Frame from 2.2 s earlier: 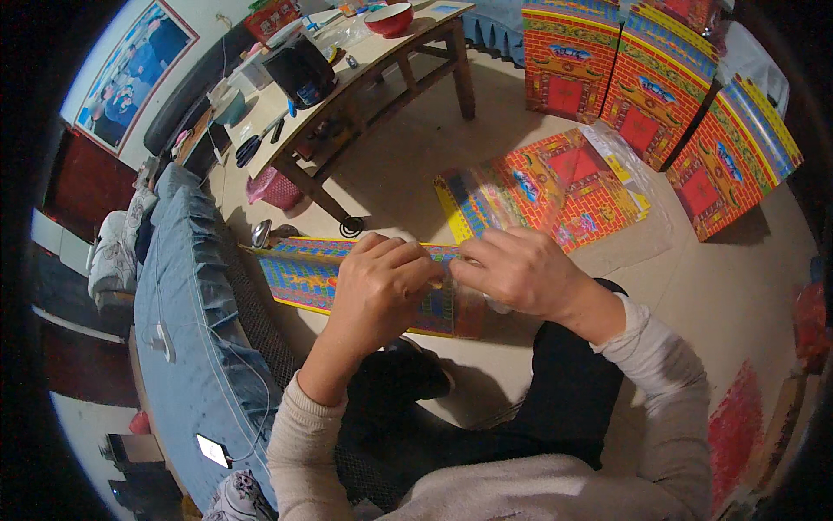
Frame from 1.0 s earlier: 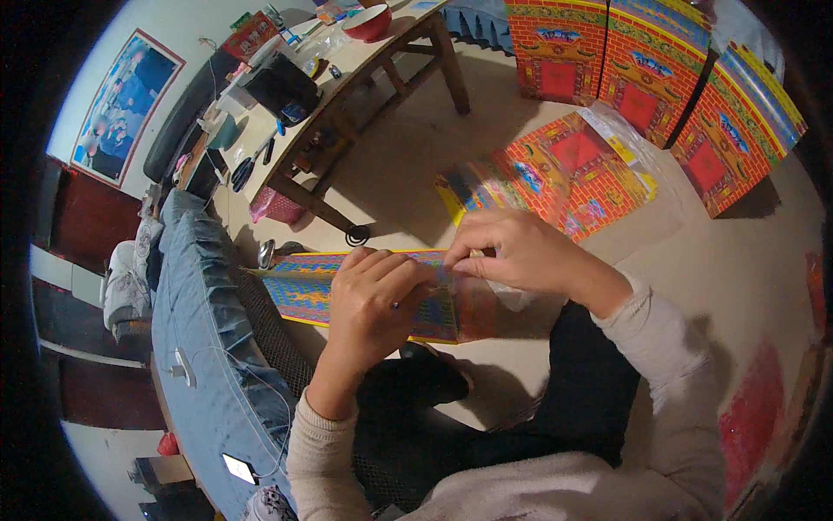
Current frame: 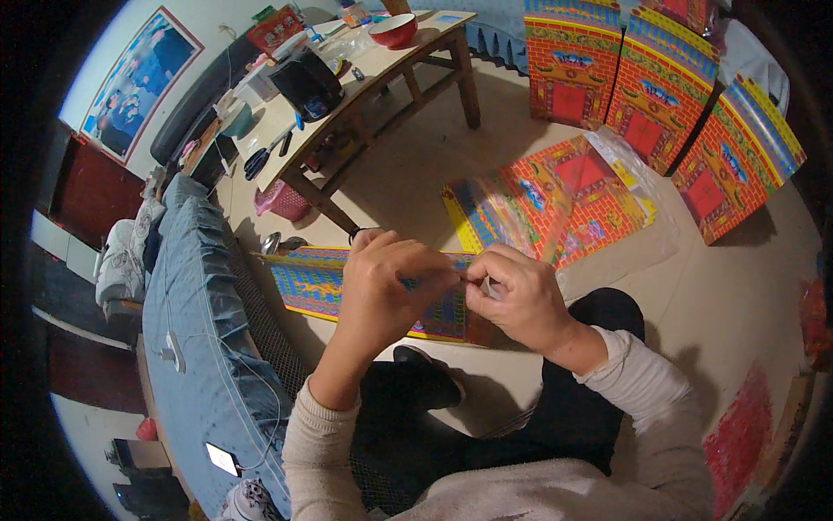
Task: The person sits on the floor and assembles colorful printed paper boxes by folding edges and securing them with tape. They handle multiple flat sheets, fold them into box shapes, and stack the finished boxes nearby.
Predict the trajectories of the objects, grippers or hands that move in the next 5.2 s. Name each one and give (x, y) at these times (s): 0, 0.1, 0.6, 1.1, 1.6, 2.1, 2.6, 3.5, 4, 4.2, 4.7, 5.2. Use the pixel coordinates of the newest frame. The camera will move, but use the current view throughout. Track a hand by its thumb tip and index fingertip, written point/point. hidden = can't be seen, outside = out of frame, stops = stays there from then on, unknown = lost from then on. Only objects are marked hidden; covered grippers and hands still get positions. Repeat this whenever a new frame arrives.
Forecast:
colorful house-shaped paper box: (371, 294) (368, 294) (369, 297) (352, 304) (397, 294) (461, 305) (460, 295) (360, 297) (352, 303) (351, 305) (349, 302) (340, 309)
black stapler: hidden hidden hidden hidden hidden hidden (615, 370) (553, 253) (498, 275) (492, 276) (490, 272) (555, 250)
left hand: (448, 283)/(439, 268) (444, 279)/(432, 265) (440, 276)/(426, 268) (450, 286)/(439, 272) (436, 283)/(427, 266) (391, 288)/(393, 275) (394, 274)/(395, 265) (441, 276)/(432, 267) (449, 278)/(437, 273) (446, 276)/(438, 272) (439, 266)/(437, 264) (418, 279)/(412, 267)
right hand: (469, 286)/(478, 278) (468, 285)/(476, 278) (463, 276)/(471, 269) (462, 275)/(472, 267) (462, 285)/(472, 277) (632, 295)/(633, 291) (604, 378)/(617, 372) (585, 279)/(592, 223) (538, 300)/(538, 250) (545, 287)/(535, 253) (546, 272)/(530, 239) (563, 281)/(583, 223)

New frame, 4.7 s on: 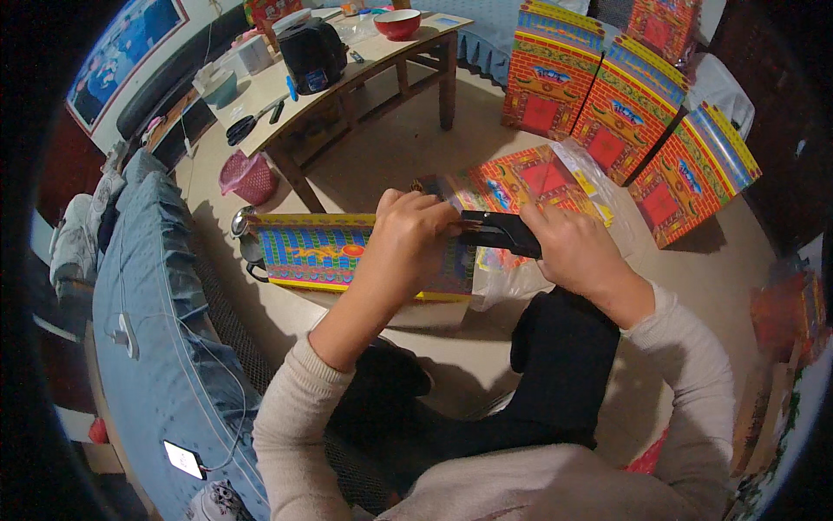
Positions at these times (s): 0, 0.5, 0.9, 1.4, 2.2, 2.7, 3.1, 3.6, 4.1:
colorful house-shaped paper box: (354, 260) (345, 267) (359, 264) (395, 249) (395, 239) (394, 236) (422, 237) (413, 237) (423, 236)
black stapler: (501, 232) (557, 214) hidden hidden hidden hidden hidden (554, 371) (554, 371)
left hand: (449, 227)/(449, 224) (430, 239)/(426, 226) (362, 222)/(362, 211) (383, 211)/(384, 198) (334, 229)/(334, 201) (321, 220)/(316, 217) (312, 212)/(310, 207) (308, 215)/(289, 185) (363, 179)/(358, 166)
right hand: (540, 241)/(528, 210) (553, 251)/(570, 202) (597, 328)/(607, 320) (573, 356)/(579, 351) (499, 179)/(496, 150) (469, 174)/(468, 170) (489, 176)/(483, 172) (585, 327)/(586, 324) (566, 324)/(567, 322)

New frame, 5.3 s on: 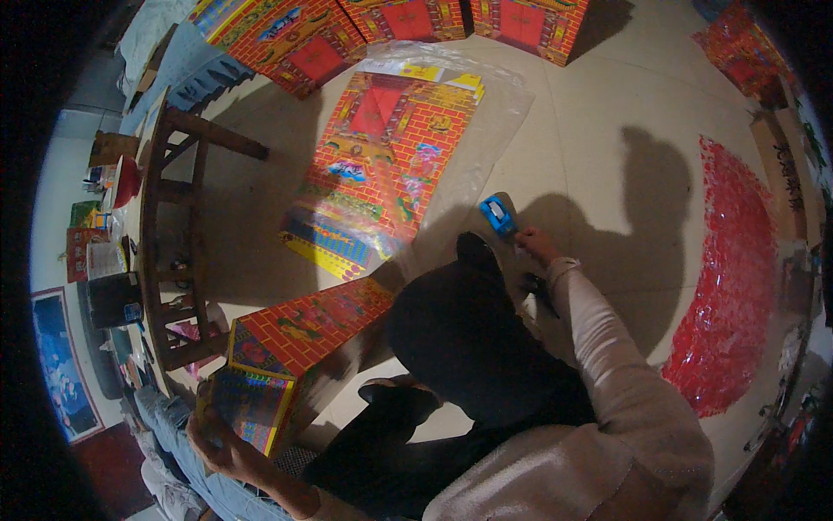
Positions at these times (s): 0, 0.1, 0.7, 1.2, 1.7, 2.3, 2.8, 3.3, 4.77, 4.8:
colorful house-shaped paper box: (286, 365) (287, 367) (242, 410) (231, 439) (237, 441) (239, 441) (243, 442) stops
left hand: (207, 415)/(197, 411) (211, 416)/(199, 410) (214, 380)/(205, 383) (208, 368)/(201, 369) (215, 377)/(206, 372) (213, 376)/(207, 374) (218, 371)/(211, 376) (220, 367)/(210, 376) (224, 378)/(211, 385) (224, 378)/(210, 385)
right hand: (511, 236)/(514, 241) (508, 235)/(511, 239) (474, 185)/(472, 183) (217, 382)/(186, 323) (217, 363)/(201, 306) (219, 353)/(207, 307) (223, 349)/(214, 311) (227, 351)/(226, 296) (227, 344)/(226, 330) (228, 343)/(228, 329)

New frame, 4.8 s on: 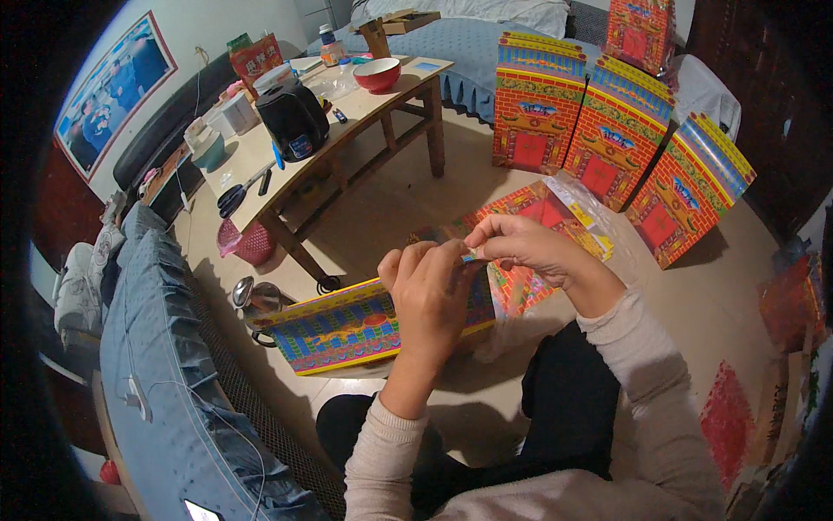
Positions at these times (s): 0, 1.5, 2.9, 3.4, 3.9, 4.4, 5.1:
colorful house-shaped paper box: (377, 326) (373, 326) (379, 321) (377, 320) (376, 322) (423, 281) (443, 276)
left hand: (474, 264)/(467, 255) (260, 319)/(262, 312) (260, 319)/(263, 313) (259, 319)/(260, 313) (245, 325)/(247, 317) (304, 303)/(305, 295) (307, 310)/(304, 300)
right hand: (479, 250)/(474, 244) (480, 237)/(474, 229) (490, 229)/(480, 230) (484, 240)/(482, 233) (479, 219)/(477, 215) (489, 148)/(482, 134) (585, 357)/(583, 353)

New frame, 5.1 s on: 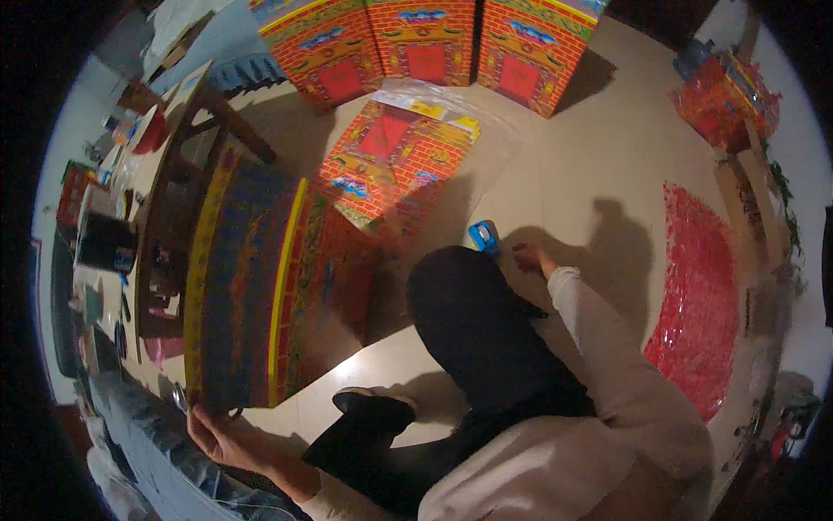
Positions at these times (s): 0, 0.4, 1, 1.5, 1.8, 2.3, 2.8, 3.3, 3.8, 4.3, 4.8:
colorful house-shaped paper box: (280, 287) (275, 291) (266, 300) (272, 294) (289, 283) (260, 295) (243, 321) (233, 334) (237, 334) (235, 343) (233, 346)
left hand: (193, 408)/(191, 397) (190, 410)/(181, 401) (189, 417)/(180, 409) (190, 413)/(181, 402) (205, 398)/(201, 387) (204, 400)/(199, 393) (207, 382)/(205, 372) (220, 379)/(216, 368) (220, 378)/(216, 366) (220, 386)/(215, 372) (214, 390)/(213, 377)
right hand: (507, 251)/(504, 246) (489, 258)/(489, 251) (491, 257)/(492, 263) (497, 260)/(498, 264) (506, 256)/(506, 252) (433, 187)/(430, 169) (213, 391)/(187, 334) (208, 383)/(192, 327) (208, 381)/(195, 327) (208, 383)/(194, 329) (208, 382)/(188, 327)

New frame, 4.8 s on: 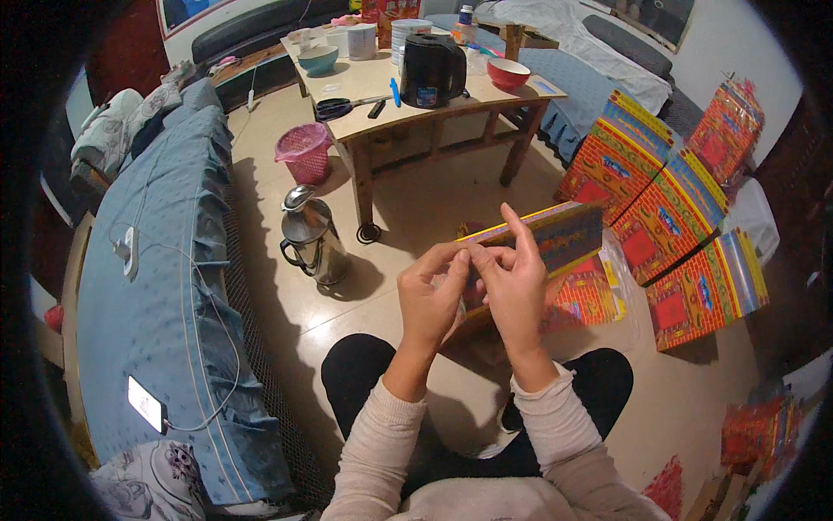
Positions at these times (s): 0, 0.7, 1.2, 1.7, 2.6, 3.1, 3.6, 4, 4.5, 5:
left hand: (464, 253)/(470, 248) (466, 253)/(460, 244) (470, 258)/(462, 252) (473, 258)/(469, 247) (455, 254)/(461, 247) (452, 256)/(453, 245) (454, 257)/(455, 247) (449, 256)/(448, 252) (446, 256)/(445, 247) (410, 248)/(410, 245)
right hand: (475, 247)/(502, 210) (484, 259)/(490, 232) (484, 256)/(478, 239) (485, 250)/(489, 239) (485, 251)/(490, 246) (483, 248)/(489, 243) (482, 250)/(489, 246) (539, 227)/(536, 214) (605, 204)/(604, 199) (605, 204)/(602, 195)

